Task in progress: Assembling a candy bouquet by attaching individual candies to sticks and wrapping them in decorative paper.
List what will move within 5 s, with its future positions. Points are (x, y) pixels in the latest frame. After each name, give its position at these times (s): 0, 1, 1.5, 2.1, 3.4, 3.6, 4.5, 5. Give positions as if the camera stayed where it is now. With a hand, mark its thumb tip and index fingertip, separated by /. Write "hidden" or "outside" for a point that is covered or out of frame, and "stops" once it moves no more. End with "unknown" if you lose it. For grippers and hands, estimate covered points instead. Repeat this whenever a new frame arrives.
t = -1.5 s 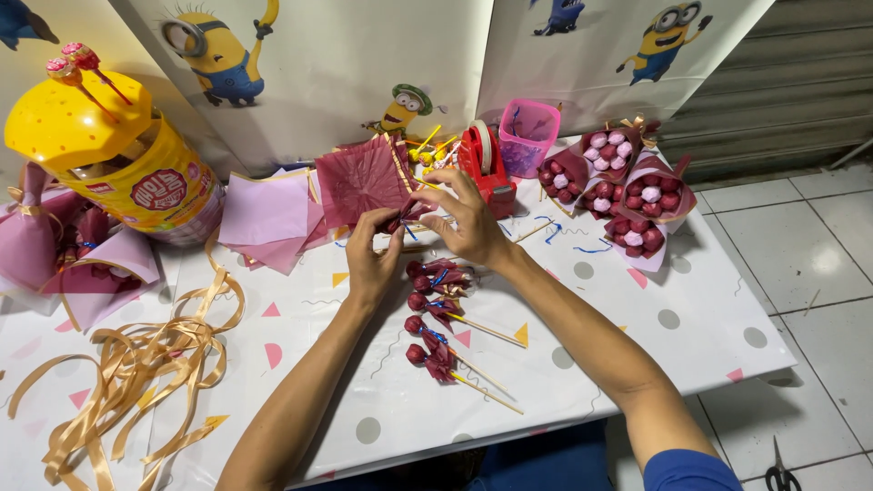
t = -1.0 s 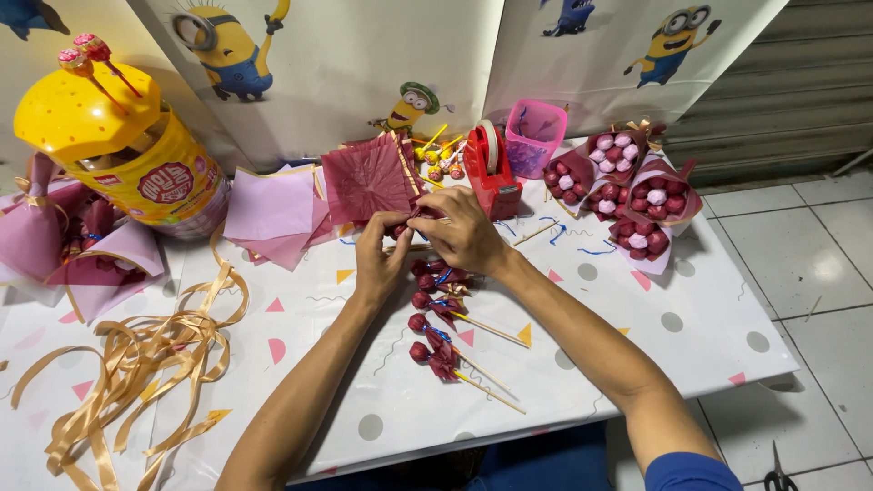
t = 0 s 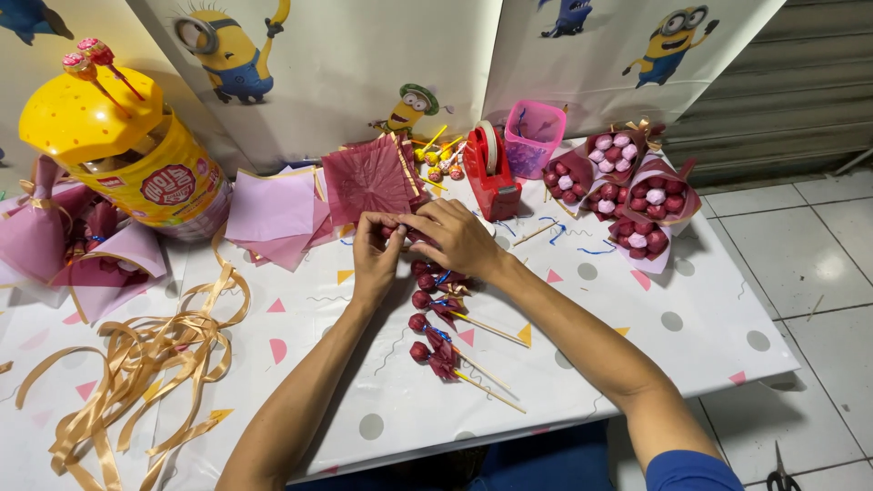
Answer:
maroon-wrapped lollipop: (398, 232) (417, 233) (367, 218) (399, 228) (412, 242) (415, 241) (408, 244) (415, 256)
left hand: (400, 226)/(391, 226) (425, 236)/(421, 228) (370, 218)/(373, 217) (404, 228)/(414, 219) (418, 241)/(428, 226) (420, 244)/(425, 229) (420, 246)/(419, 240) (425, 255)/(425, 253)
right hand: (408, 244)/(401, 216) (424, 226)/(421, 218) (460, 258)/(464, 254) (462, 222)/(457, 223) (433, 223)/(442, 221) (428, 227)/(440, 224) (432, 232)/(438, 241) (433, 245)/(441, 249)

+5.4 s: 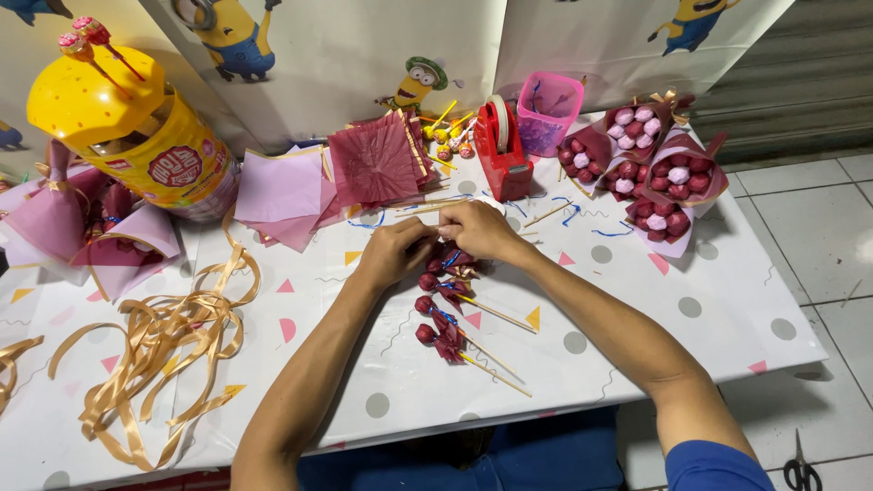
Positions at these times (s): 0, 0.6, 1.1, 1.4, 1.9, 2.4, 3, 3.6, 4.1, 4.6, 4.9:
maroon-wrapped lollipop: (431, 237) (470, 213) (449, 239) stops
stack of maroon wrapping sheets: (377, 161) (377, 161) (377, 161) (377, 161) (378, 149) (385, 150) (385, 145) (387, 147) (387, 147) (392, 151) (395, 152)
left hand: (433, 240)/(435, 235) (441, 246)/(440, 227) (424, 261)/(431, 248) (419, 251)/(422, 228) (396, 193)/(395, 165) (370, 175)/(363, 156) (410, 194)/(399, 159) (385, 180)/(393, 169) (368, 177)/(361, 163) (367, 169)/(352, 139) (364, 171)/(354, 141)
right hand: (441, 230)/(448, 235) (514, 211)/(511, 213) (492, 241)/(485, 239) (487, 247)/(483, 245) (504, 211)/(494, 219) (489, 219)/(486, 232) (486, 222)/(487, 237) stops

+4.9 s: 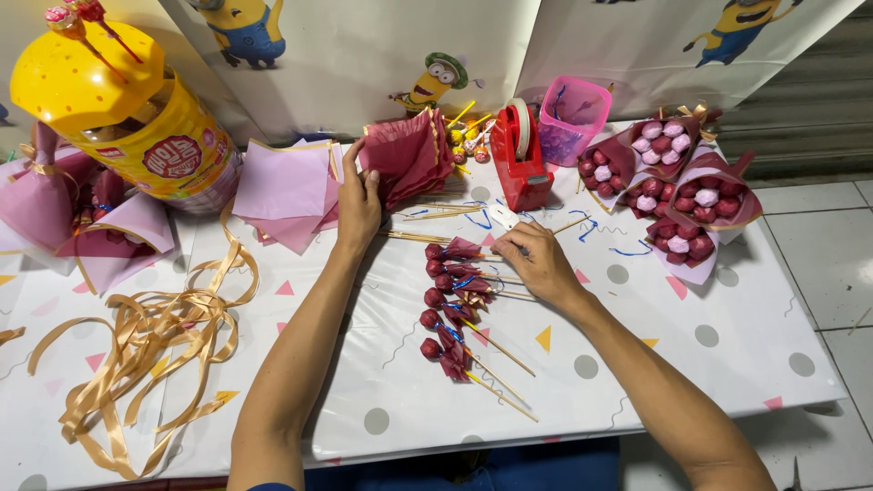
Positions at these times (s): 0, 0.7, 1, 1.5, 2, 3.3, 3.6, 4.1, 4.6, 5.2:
lilac wrapping sheet: (281, 180) (281, 180) (281, 180) (284, 182) (283, 181) (273, 178) (281, 175) (267, 173) stops
stack of pink and lilac sheets: (297, 226) (297, 226) (297, 226) (283, 223) (279, 225) (309, 198) (314, 203) (306, 190) stops
left hand: (372, 174)/(362, 142) (399, 175)/(405, 160) (294, 156)/(293, 140) (354, 220)/(350, 201) (339, 214)/(347, 199) (292, 207)/(281, 170) (335, 226)/(328, 194) (282, 204)/(269, 163) (332, 216)/(311, 184) (276, 202)/(229, 161)

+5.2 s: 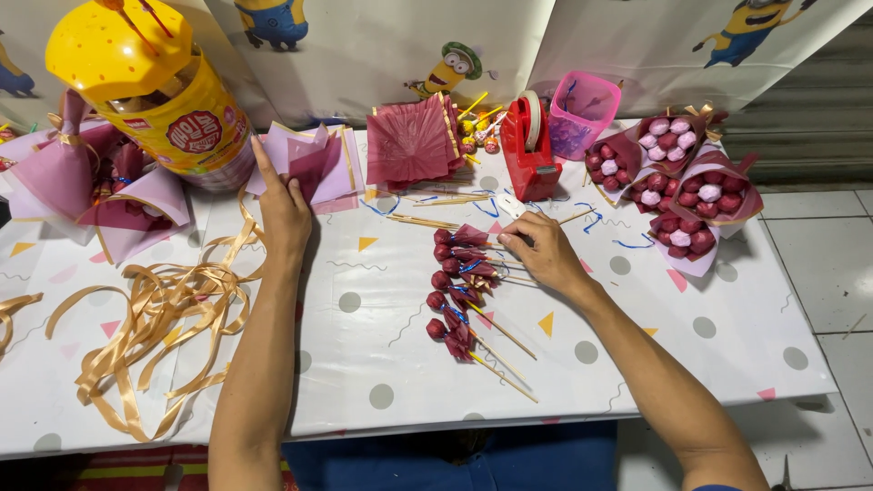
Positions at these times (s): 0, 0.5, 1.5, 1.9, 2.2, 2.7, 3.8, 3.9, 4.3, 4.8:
lilac wrapping sheet: (281, 153) (279, 153) (291, 156) (285, 157) (290, 156) (266, 152) (279, 136) (277, 135) (281, 156) (278, 138)
left hand: (291, 183)/(249, 139) (282, 171)/(285, 166) (312, 184)/(306, 179) (279, 188)/(288, 180) (337, 205)/(313, 173) (262, 184)/(226, 164) (285, 186)/(266, 154) (280, 190)/(255, 154) (327, 193)/(321, 181) (288, 192)/(298, 192)

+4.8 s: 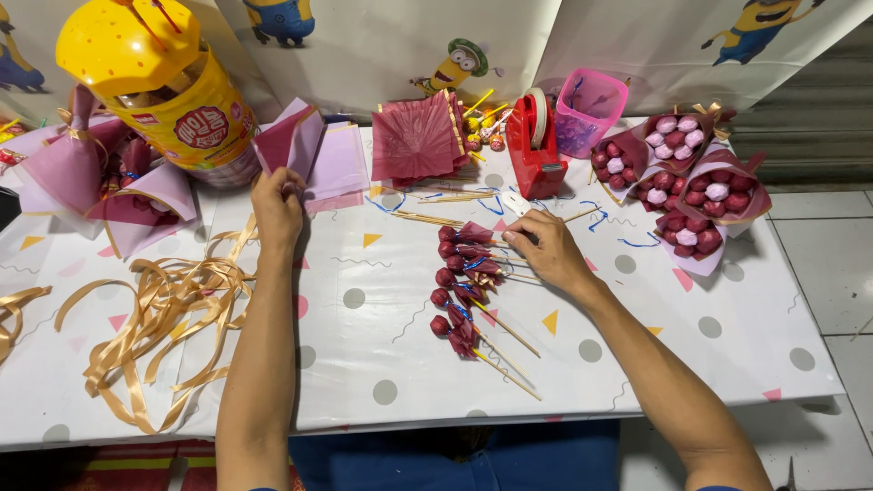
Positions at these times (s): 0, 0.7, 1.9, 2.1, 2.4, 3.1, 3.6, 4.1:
lilac wrapping sheet: (284, 134) (288, 138) (282, 148) (296, 156) (296, 156) (307, 159) stops
stack of pink and lilac sheets: (327, 162) (327, 162) (326, 162) (330, 169) (331, 169) (308, 177) stops
left hand: (293, 188)/(303, 188) (293, 174)/(286, 161) (286, 177)/(249, 155) (277, 175)/(272, 160) (274, 180)/(260, 165) (401, 192)/(388, 153) (375, 131)/(379, 123) (386, 134)/(380, 127)
right hand: (507, 233)/(505, 236) (507, 233)/(504, 236) (507, 233)/(505, 236) (506, 233)/(505, 236) (506, 233)/(505, 235) (507, 233)/(505, 236) (509, 233)/(507, 237) (461, 179)/(449, 124)

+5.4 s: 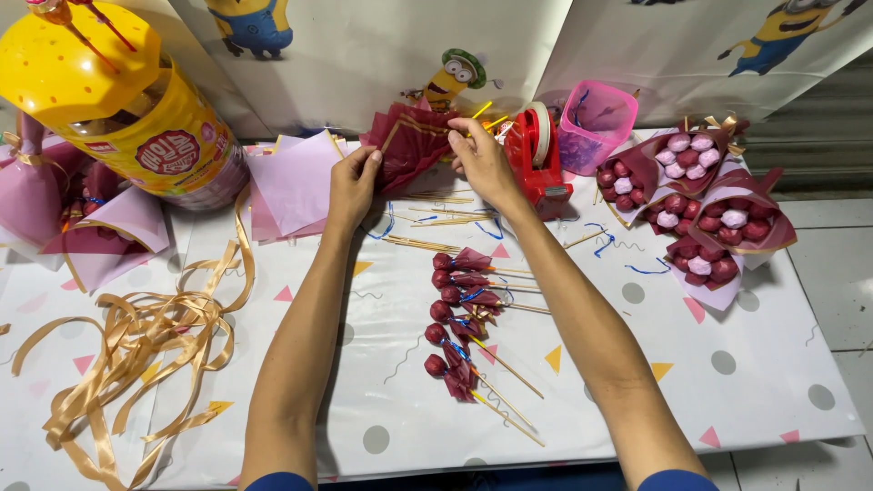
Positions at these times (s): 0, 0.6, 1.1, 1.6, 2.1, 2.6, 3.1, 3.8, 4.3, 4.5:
lilac wrapping sheet: (293, 181) (293, 181) (303, 178) (260, 170) (454, 256) (490, 241) (470, 218) (291, 180) (271, 169) (266, 168)
stack of pink and lilac sheets: (274, 217) (274, 217) (274, 217) (274, 217) (274, 217) (298, 196) (296, 198) (301, 210) (284, 209) (283, 207)
left hand: (378, 153)/(388, 153) (342, 172)/(363, 154) (295, 220)/(287, 198) (224, 203)/(221, 193) (432, 296)/(447, 296) (305, 222)/(305, 213) (300, 223)/(313, 213) (277, 201)/(281, 190) (252, 200)/(259, 186) (248, 195)/(257, 188)
right hand: (452, 134)/(449, 124) (474, 139)/(465, 131) (489, 271)/(482, 257) (484, 278)/(475, 260) (475, 301)/(469, 272) (509, 258)/(513, 258) (505, 251)/(496, 245) (336, 239)/(304, 181) (309, 163)/(305, 140) (345, 196)/(318, 183)

